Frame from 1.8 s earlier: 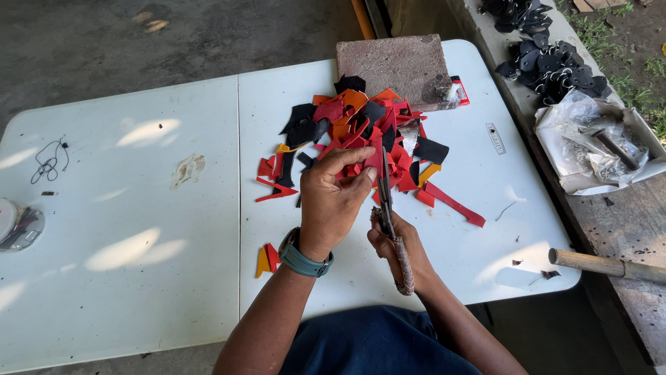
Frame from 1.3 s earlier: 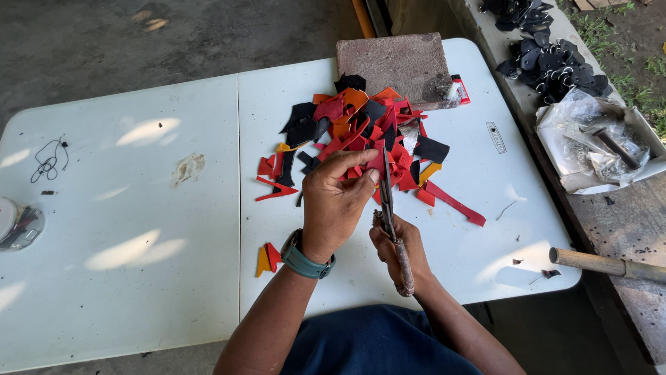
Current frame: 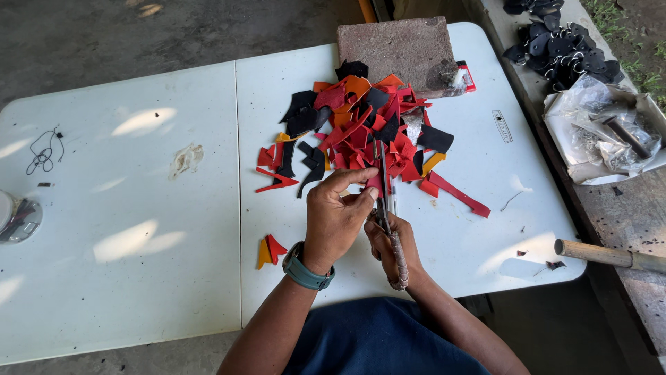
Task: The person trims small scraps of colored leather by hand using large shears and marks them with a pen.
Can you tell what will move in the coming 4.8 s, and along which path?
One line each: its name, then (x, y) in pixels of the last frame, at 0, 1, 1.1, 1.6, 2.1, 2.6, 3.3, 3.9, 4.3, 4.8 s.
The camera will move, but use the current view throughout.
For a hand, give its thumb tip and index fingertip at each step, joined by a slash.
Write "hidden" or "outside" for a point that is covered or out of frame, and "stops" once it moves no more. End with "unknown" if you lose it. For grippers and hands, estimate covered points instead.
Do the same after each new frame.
large shears with wrapped handles: (388, 214) (438, 177) (436, 177) (387, 206) (389, 206) (435, 181) (437, 178) (384, 203) stops
notched crimson leather piece: (375, 184) (361, 195) (360, 191) (361, 163) (363, 162) (370, 183) (385, 172) (368, 148) stops
left hand: (376, 188)/(377, 169) (379, 199)/(375, 192) (376, 194)/(371, 185) (372, 163)/(358, 159) (376, 164)/(362, 158) (374, 189)/(380, 170) (382, 181)/(383, 173) (370, 154)/(364, 136) (369, 159)/(369, 138) (370, 162)/(366, 136)
right hand: (368, 223)/(372, 236) (390, 196)/(408, 201) (393, 195)/(403, 205) (367, 229)/(372, 226) (370, 221)/(373, 240) (382, 195)/(393, 196) (391, 191)/(402, 191) (367, 224)/(371, 220) (365, 217)/(368, 217) (366, 225)/(367, 216)

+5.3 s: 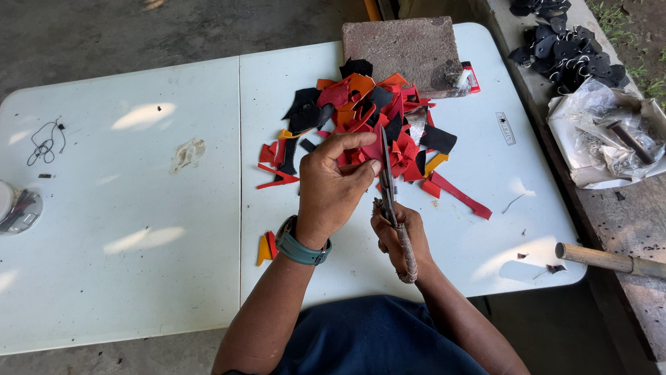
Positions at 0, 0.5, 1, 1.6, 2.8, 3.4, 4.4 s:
large shears with wrapped handles: (389, 201) (391, 202) (390, 204) (431, 182) (430, 180) (424, 177) (414, 191)
notched crimson leather piece: (374, 148) (379, 166) (379, 169) (375, 190) (379, 191) (381, 189) (368, 202)
left hand: (375, 161)/(372, 137) (380, 178)/(379, 152) (382, 179)/(380, 157) (372, 179)/(371, 174) (375, 192)/(375, 169) (378, 183)/(385, 177) (361, 193)/(363, 185)
right hand: (375, 221)/(380, 228) (379, 221)/(379, 220) (371, 212)/(376, 231) (389, 198)/(397, 204) (388, 199)/(403, 197) (383, 194)/(399, 193) (375, 207)/(392, 202)

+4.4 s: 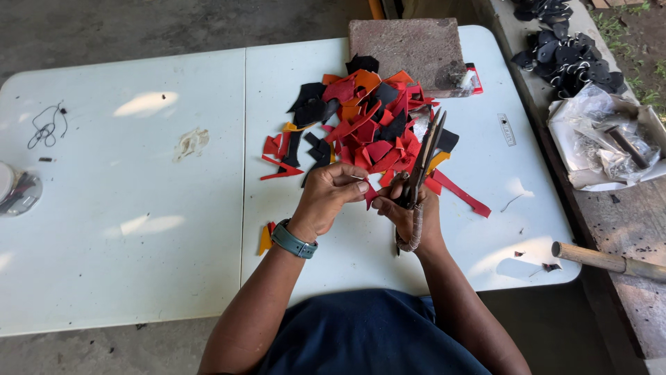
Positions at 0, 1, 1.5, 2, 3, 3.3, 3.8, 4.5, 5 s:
large shears with wrapped handles: (415, 185) (405, 195) (436, 207) (459, 205) stops
clear ballpoint pen: (398, 240) (398, 240) (398, 240) (398, 240) (398, 240) (398, 240) (365, 215) (348, 214) (371, 206)
notched crimson leather piece: (369, 195) (269, 234) hidden hidden hidden hidden hidden hidden hidden
tan notched template: hidden (343, 183) (343, 183) (343, 183) (351, 226) (351, 229) (351, 229) (353, 233) (369, 232)
left hand: (362, 186)/(365, 178) (284, 226)/(286, 228) (327, 204)/(324, 201) (336, 183)/(331, 172) (351, 209)/(353, 205) (320, 187)/(320, 184) (319, 183)/(315, 177) (340, 168)/(341, 170) (338, 175)/(338, 175)
right hand: (376, 200)/(393, 196) (385, 219)/(400, 212) (443, 223)/(447, 207) (467, 227)/(474, 208) (459, 220)/(471, 203) (397, 226)/(410, 202) (382, 231)/(379, 215) (356, 242)/(360, 216) (376, 231)/(383, 218)

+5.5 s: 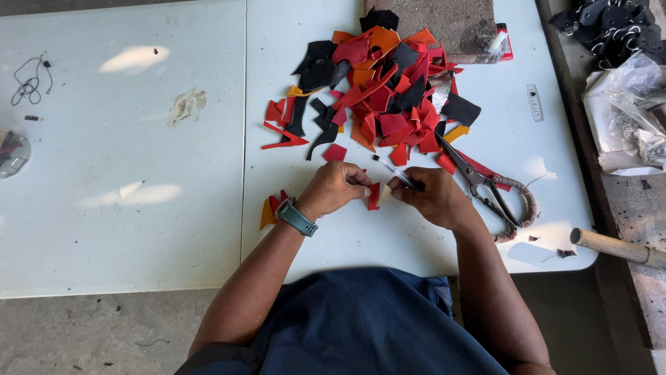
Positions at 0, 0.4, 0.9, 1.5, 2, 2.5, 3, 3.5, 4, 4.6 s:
clear ballpoint pen: (398, 174) (386, 167) (384, 166) (412, 153) (416, 151) (417, 152) (376, 143) (375, 136) (404, 144) (414, 144)
tan notched template: (384, 193) (373, 196) (372, 196) (386, 182) (389, 179) (391, 178) (353, 174) (354, 173) (376, 176) (384, 178)
four-sided crimson leather scrap: (334, 153) (334, 153) (334, 153) (334, 153) (334, 153) (320, 151) (351, 165) (350, 166) (291, 132) (282, 131)
narrow red leather scrap: (374, 196) (373, 203) (373, 204) (289, 138) (271, 138) stops
left hand: (367, 192)/(367, 185) (363, 187)/(363, 174) (364, 188)/(362, 172) (282, 135)/(285, 131) (331, 154)/(318, 141) (327, 166)/(316, 134) (343, 167)/(339, 143) (343, 166)/(340, 145) (282, 128)/(274, 116) (358, 144)/(362, 131)
right hand: (392, 194)/(394, 186) (381, 192)/(391, 163) (378, 192)/(389, 164) (396, 181)/(411, 172) (399, 178)/(408, 169) (400, 178)/(410, 170) (362, 173)/(376, 144) (361, 168)/(375, 140) (384, 176)/(399, 152) (393, 175)/(407, 154)

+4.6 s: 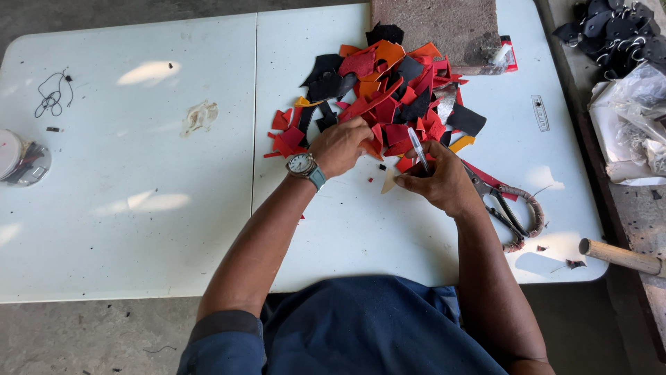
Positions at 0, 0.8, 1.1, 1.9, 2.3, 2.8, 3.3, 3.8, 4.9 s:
clear ballpoint pen: (418, 150) (429, 163) (419, 159) (388, 184) (388, 188) (391, 184) (391, 183) (395, 181) (407, 177)
tan notched template: (389, 182) (404, 186) (398, 191) (376, 203) (375, 206) (375, 203) (376, 202) (377, 202) hidden
triangular orange leather scrap: (373, 149) (379, 201) (378, 196) (379, 204) (371, 195) (371, 193) stops
left hand: (364, 150)/(368, 137) (381, 177)/(390, 175) (363, 191)/(366, 182) (374, 212)/(372, 193) (376, 216)/(372, 197) (377, 216)/(374, 196) (378, 214)/(375, 196) (380, 213)/(377, 196) (378, 210)/(376, 217)
right hand: (398, 180)/(412, 159) (414, 186)/(415, 180) (406, 189)/(408, 172) (382, 224)/(392, 181) (385, 227)/(391, 181) (389, 225)/(395, 179) (386, 226)/(394, 180) (393, 220)/(398, 177) (402, 206)/(405, 178)

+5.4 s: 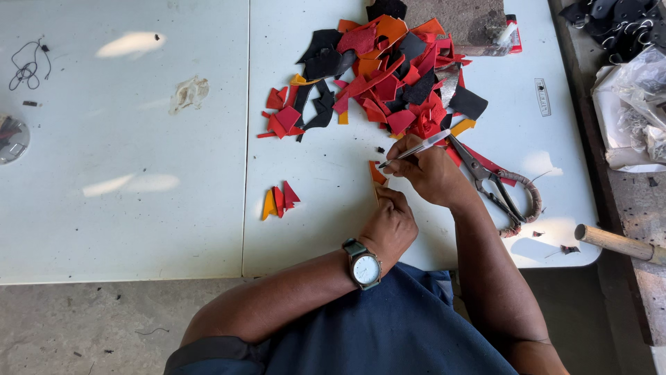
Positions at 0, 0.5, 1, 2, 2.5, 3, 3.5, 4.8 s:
clear ballpoint pen: (416, 149) (402, 147) (399, 150) (397, 153) (450, 145) (424, 197) (418, 200) (410, 151)
tan notched template: (378, 190) (377, 189) (377, 189) (376, 188) hidden hidden hidden (388, 158)
left hand: (395, 218)/(391, 199) (396, 213)/(389, 194) (394, 215)/(388, 198) (392, 216)/(389, 201) (379, 195)/(382, 198) (379, 194)/(382, 193) (377, 194)/(381, 194) (383, 156)/(379, 154)
right hand: (392, 158)/(394, 158) (382, 169)/(384, 167) (382, 170)/(383, 169) (388, 172)/(396, 170) (423, 158)/(425, 160) (397, 207)/(399, 202) (396, 209)/(394, 202) (413, 183)/(417, 155)

